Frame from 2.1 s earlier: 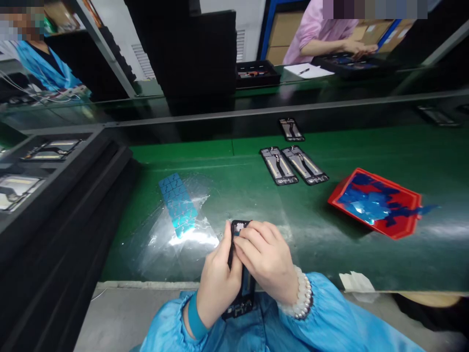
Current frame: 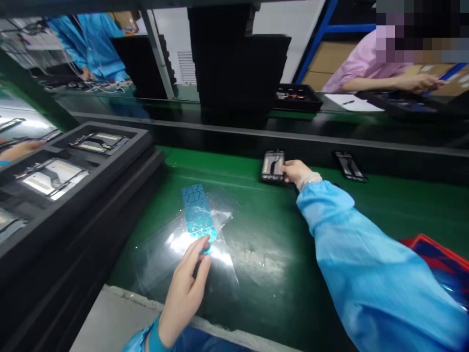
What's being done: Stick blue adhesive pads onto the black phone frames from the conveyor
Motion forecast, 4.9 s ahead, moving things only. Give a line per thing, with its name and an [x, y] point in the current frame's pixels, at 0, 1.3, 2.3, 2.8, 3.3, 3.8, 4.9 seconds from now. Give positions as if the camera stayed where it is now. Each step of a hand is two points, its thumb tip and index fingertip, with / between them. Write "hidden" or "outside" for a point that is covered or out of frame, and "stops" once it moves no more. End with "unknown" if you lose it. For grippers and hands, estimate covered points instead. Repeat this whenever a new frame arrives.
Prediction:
black phone frame: [314, 204] [314, 204] [314, 204] [314, 204] [306, 203] [262, 305] [265, 331]
small blue adhesive pad: hidden [202, 254] [236, 265] [250, 285] [272, 292] [295, 299] [262, 288]
left hand: [206, 257]/[207, 236] [201, 262]/[204, 249] [217, 273]/[219, 253] [245, 272]/[247, 281] [256, 269]/[249, 251] [257, 268]/[249, 242] [259, 294]/[257, 256]

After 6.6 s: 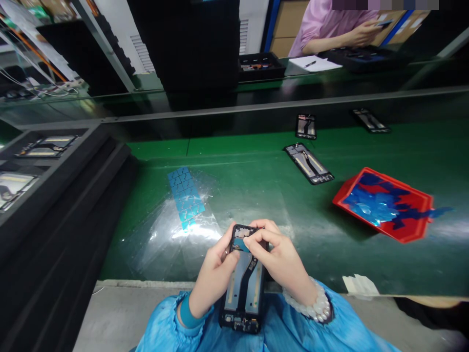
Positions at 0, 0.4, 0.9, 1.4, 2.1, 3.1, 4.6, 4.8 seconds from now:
black phone frame: [245, 279] [246, 279] [247, 279] [247, 279] [250, 278] [257, 266] [256, 273] [253, 272]
right hand: [246, 239]/[250, 252] [246, 237]/[250, 252] [247, 238]/[252, 253] [247, 238]/[251, 253] [248, 240]/[251, 253] [255, 242]/[262, 234] [248, 242]/[251, 235] [246, 239]/[251, 234]

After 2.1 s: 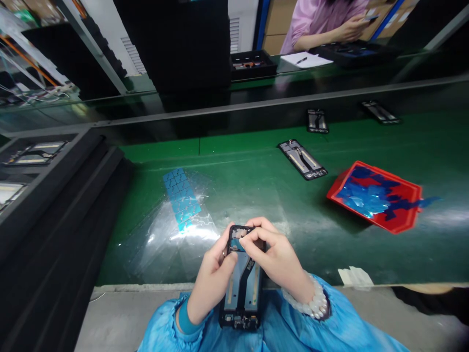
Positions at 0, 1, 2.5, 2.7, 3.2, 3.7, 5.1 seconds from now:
black phone frame: [243, 277] [245, 263] [245, 268] [243, 268] [243, 274] [241, 269] [239, 253]
left hand: [236, 250]/[233, 223] [233, 243]/[234, 229] [239, 254]/[231, 217] [237, 253]/[231, 217] [238, 246]/[230, 214] [235, 248]/[227, 216] [222, 232]/[211, 210]
right hand: [243, 238]/[246, 251] [250, 240]/[256, 232] [244, 241]/[247, 234] [241, 237]/[246, 233] [246, 235]/[241, 225] [237, 241]/[233, 244] [247, 242]/[229, 228]

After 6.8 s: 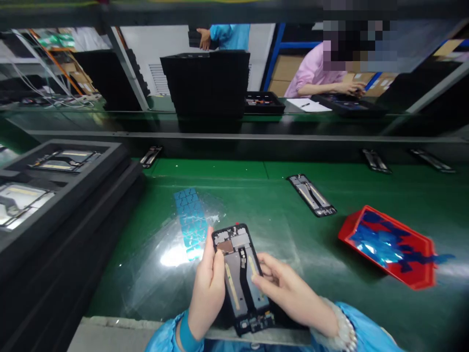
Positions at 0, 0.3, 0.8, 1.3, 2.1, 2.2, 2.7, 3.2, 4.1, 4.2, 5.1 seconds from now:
black phone frame: [243, 277] [262, 166] [277, 159] stops
black phone frame: [311, 195] [311, 195] [311, 195] [311, 195] [311, 195] [311, 195] [311, 195] [311, 195] [240, 295] [239, 299] [241, 303]
small blue adhesive pad: hidden hidden [193, 253] [193, 252] [228, 270] [227, 267] [235, 270] [237, 271] [240, 273] [239, 270] [238, 268]
left hand: [217, 248]/[206, 225] [197, 271]/[197, 247] [195, 271]/[187, 242] [196, 261]/[196, 246] [221, 269]/[227, 260] [224, 266]/[227, 258] [230, 263]/[234, 259] [204, 254]/[198, 232] [229, 264]/[229, 245] [228, 263]/[230, 246] [229, 265]/[232, 247]
right hand: [252, 269]/[241, 253] [256, 164]/[258, 163] [230, 196]/[229, 197] [195, 260]/[191, 250] [230, 267]/[228, 264] [235, 266]/[233, 264] [242, 271]/[245, 286] [270, 212]/[272, 209] [250, 265]/[251, 275] [249, 265]/[251, 276] [247, 262]/[249, 275]

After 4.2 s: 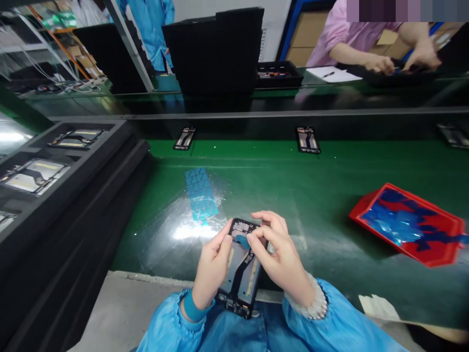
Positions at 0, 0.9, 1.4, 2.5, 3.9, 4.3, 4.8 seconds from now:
black phone frame: [242, 268] [244, 270] [244, 270] [250, 261] [247, 264] [247, 266] [243, 257]
small blue adhesive pad: [241, 240] [240, 239] [242, 240] [243, 241] [243, 235] [259, 235] [286, 235]
left hand: [230, 234]/[233, 220] [231, 236]/[236, 221] [237, 236]/[241, 224] [237, 240]/[234, 226] [240, 246]/[233, 217] [240, 248]/[235, 220] [234, 241]/[223, 215]
right hand: [250, 235]/[252, 245] [249, 233]/[250, 244] [250, 234]/[252, 245] [253, 239]/[261, 218] [257, 233]/[260, 219] [247, 240]/[242, 239] [308, 234]/[302, 236]

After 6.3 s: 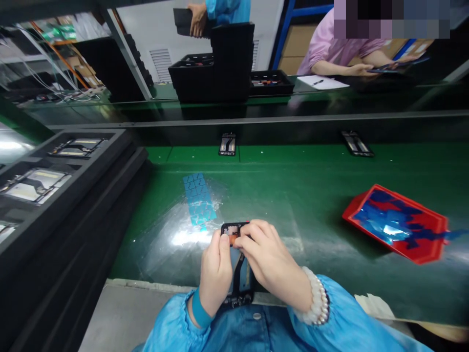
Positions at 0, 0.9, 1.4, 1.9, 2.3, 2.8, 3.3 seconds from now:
black phone frame: [238, 266] [283, 172] [297, 142] stops
small blue adhesive pad: hidden [201, 230] [201, 224] [219, 238] [222, 237] [225, 239] hidden
left hand: [224, 235]/[235, 240] [185, 234]/[189, 226] [204, 231]/[204, 221] [207, 232]/[213, 229] [217, 231]/[221, 230] [219, 230]/[223, 232] [214, 227]/[211, 217]

